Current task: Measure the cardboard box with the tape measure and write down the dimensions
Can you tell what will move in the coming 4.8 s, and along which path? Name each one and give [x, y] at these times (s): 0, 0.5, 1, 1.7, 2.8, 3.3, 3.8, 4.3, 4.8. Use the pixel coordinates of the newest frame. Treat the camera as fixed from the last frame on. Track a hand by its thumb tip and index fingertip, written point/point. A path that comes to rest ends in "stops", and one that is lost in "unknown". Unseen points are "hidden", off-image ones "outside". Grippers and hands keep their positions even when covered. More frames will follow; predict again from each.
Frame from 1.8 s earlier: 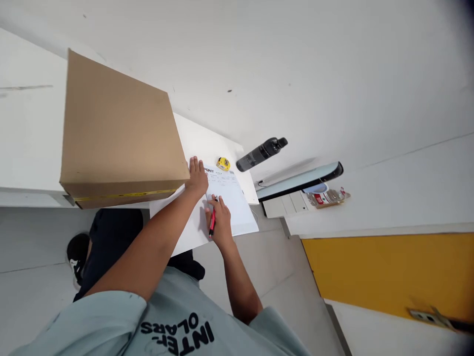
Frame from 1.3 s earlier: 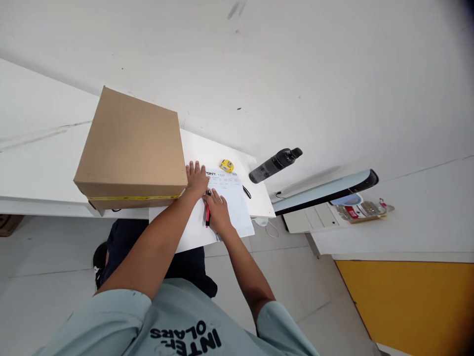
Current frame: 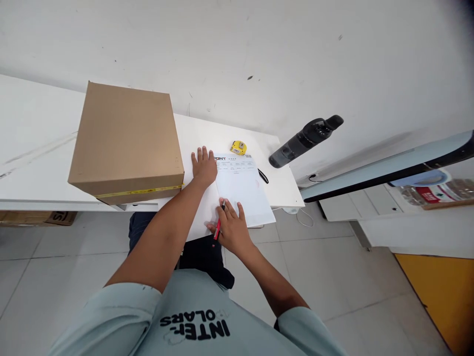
red and black pen: [218, 225] [218, 209] [215, 215] [217, 234] [213, 251] [226, 263] [231, 267] [245, 184] [225, 178]
left hand: [214, 160]/[210, 151] [215, 151]/[211, 142] [218, 150]/[211, 139] [218, 150]/[211, 139] [242, 144]/[234, 125] [129, 277]/[122, 261] [113, 288]/[110, 269] [110, 235]/[94, 232] [116, 219]/[113, 221]
right hand: [208, 222]/[214, 208] [209, 205]/[215, 194] [207, 209]/[213, 200] [209, 226]/[214, 212] [214, 246]/[215, 237] [225, 256]/[228, 247] [235, 267]/[236, 256] [238, 196]/[237, 206] [237, 150]/[240, 151]

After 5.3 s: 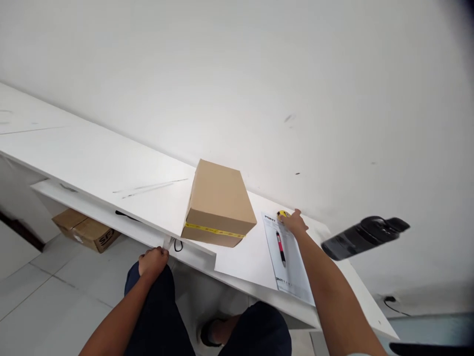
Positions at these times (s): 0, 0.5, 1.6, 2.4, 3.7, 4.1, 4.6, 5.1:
cardboard box with yellow tape: [217, 204] [217, 204] [217, 204] [217, 204] [217, 204] [217, 204] [222, 198] [230, 208]
yellow tape measure: [283, 215] [316, 176] [258, 208] [269, 204] [279, 293] [251, 321] [235, 322] [236, 317]
left hand: [164, 251]/[162, 256] [167, 249]/[162, 254] [213, 209]/[225, 204] [182, 199]/[188, 187] [260, 300]/[279, 278] [262, 258]/[266, 227] [241, 214]/[225, 199] unknown
right hand: [280, 214]/[294, 210] [318, 178]/[319, 178] [245, 211]/[248, 196] [265, 207]/[263, 194] [267, 299]/[276, 274] [247, 321]/[253, 312] [233, 317]/[240, 318] [232, 314]/[239, 314]

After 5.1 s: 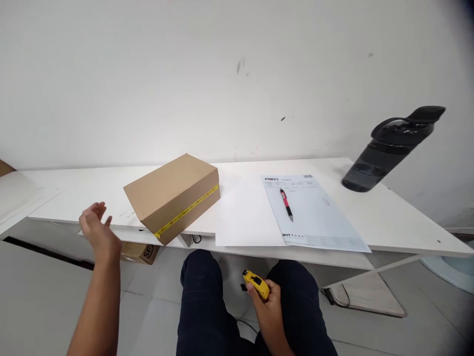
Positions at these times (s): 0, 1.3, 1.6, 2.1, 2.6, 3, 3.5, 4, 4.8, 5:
cardboard box with yellow tape: [175, 197] [175, 197] [175, 197] [175, 197] [175, 197] [175, 197] [175, 197] [194, 191] [191, 183] [202, 193]
yellow tape measure: [256, 285] [250, 315] [272, 278] [264, 191] [253, 189] [260, 225] [254, 281] [228, 303] [232, 293] [232, 294]
right hand: [249, 283]/[261, 281] [248, 315]/[254, 288] [265, 287]/[285, 269] [266, 200]/[279, 188] [254, 197]/[264, 184] [260, 232]/[274, 199] [261, 288]/[253, 256] [231, 306]/[221, 289] [237, 295]/[229, 281] [235, 296]/[228, 282]

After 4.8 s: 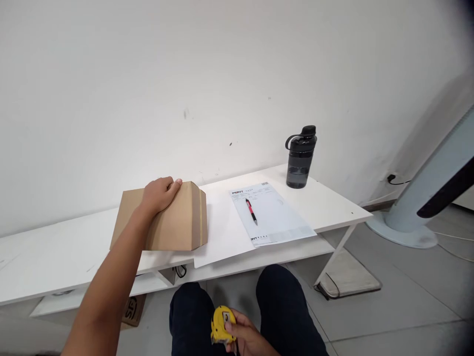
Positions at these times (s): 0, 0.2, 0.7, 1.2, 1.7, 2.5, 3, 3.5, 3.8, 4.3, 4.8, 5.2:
cardboard box with yellow tape: [163, 218] [171, 225] [159, 219] [151, 215] [146, 224] stops
yellow tape measure: [223, 324] [224, 326] [224, 332] [225, 330] [218, 319] [189, 172] [177, 173] [176, 171] [217, 293] [226, 344] [207, 301] [223, 211]
red and black pen: [251, 211] [251, 211] [251, 211] [251, 211] [251, 211] [251, 211] [251, 211] [251, 211] [251, 211] [251, 211] [251, 211] [267, 210]
left hand: [179, 181]/[170, 192] [161, 189]/[156, 200] unknown
right hand: [226, 323]/[219, 312] [225, 326]/[219, 313] [227, 329]/[222, 321] [227, 328]/[223, 319] [224, 323]/[219, 295] [188, 172]/[193, 154] [174, 177]/[176, 159] [180, 181]/[179, 154] [221, 303]/[211, 263] [234, 349]/[221, 331] [267, 233]/[267, 248] [265, 217]/[271, 227]

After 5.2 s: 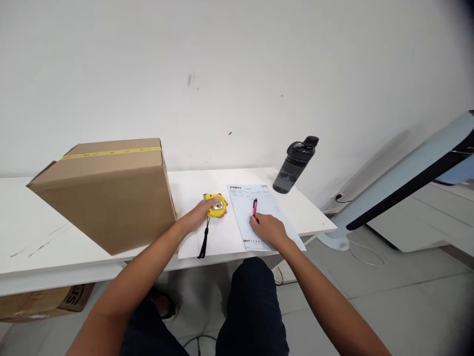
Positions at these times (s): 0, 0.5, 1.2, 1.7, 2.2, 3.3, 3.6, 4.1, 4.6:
yellow tape measure: [216, 205] [178, 185] [180, 186] [183, 188] [185, 190] [184, 188] stops
red and black pen: [255, 210] [268, 211] [283, 243] [234, 294] [204, 328] [198, 333] [283, 311] [343, 287] hidden
open paper booklet: [237, 218] [237, 218] [236, 227] [204, 237] [201, 256] [203, 256] [229, 245] [272, 242] [270, 239]
left hand: [220, 195]/[225, 205] [179, 173]/[183, 185] [187, 190]/[181, 179] unknown
right hand: [251, 216]/[254, 226] [271, 225]/[268, 233] [275, 231]/[284, 227] [238, 265]/[231, 256] [215, 308]/[199, 312] [212, 320]/[192, 318] [272, 281]/[288, 264] [324, 268]/[342, 269] unknown

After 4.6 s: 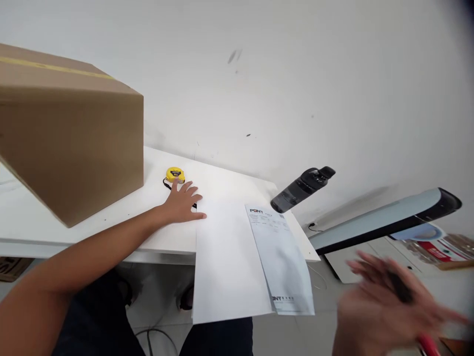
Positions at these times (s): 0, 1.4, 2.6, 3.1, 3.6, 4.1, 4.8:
yellow tape measure: [175, 176] [175, 176] [175, 176] [175, 176] [175, 176] [175, 176] [185, 176]
red and black pen: hidden [232, 197] [232, 198] [232, 199] [233, 198] [235, 199] [202, 198]
left hand: [207, 214]/[204, 199] [210, 214]/[208, 209] [210, 214]/[206, 212] [210, 215]/[205, 213] [210, 215]/[206, 213] [211, 212]/[205, 210] [187, 185]/[181, 167]

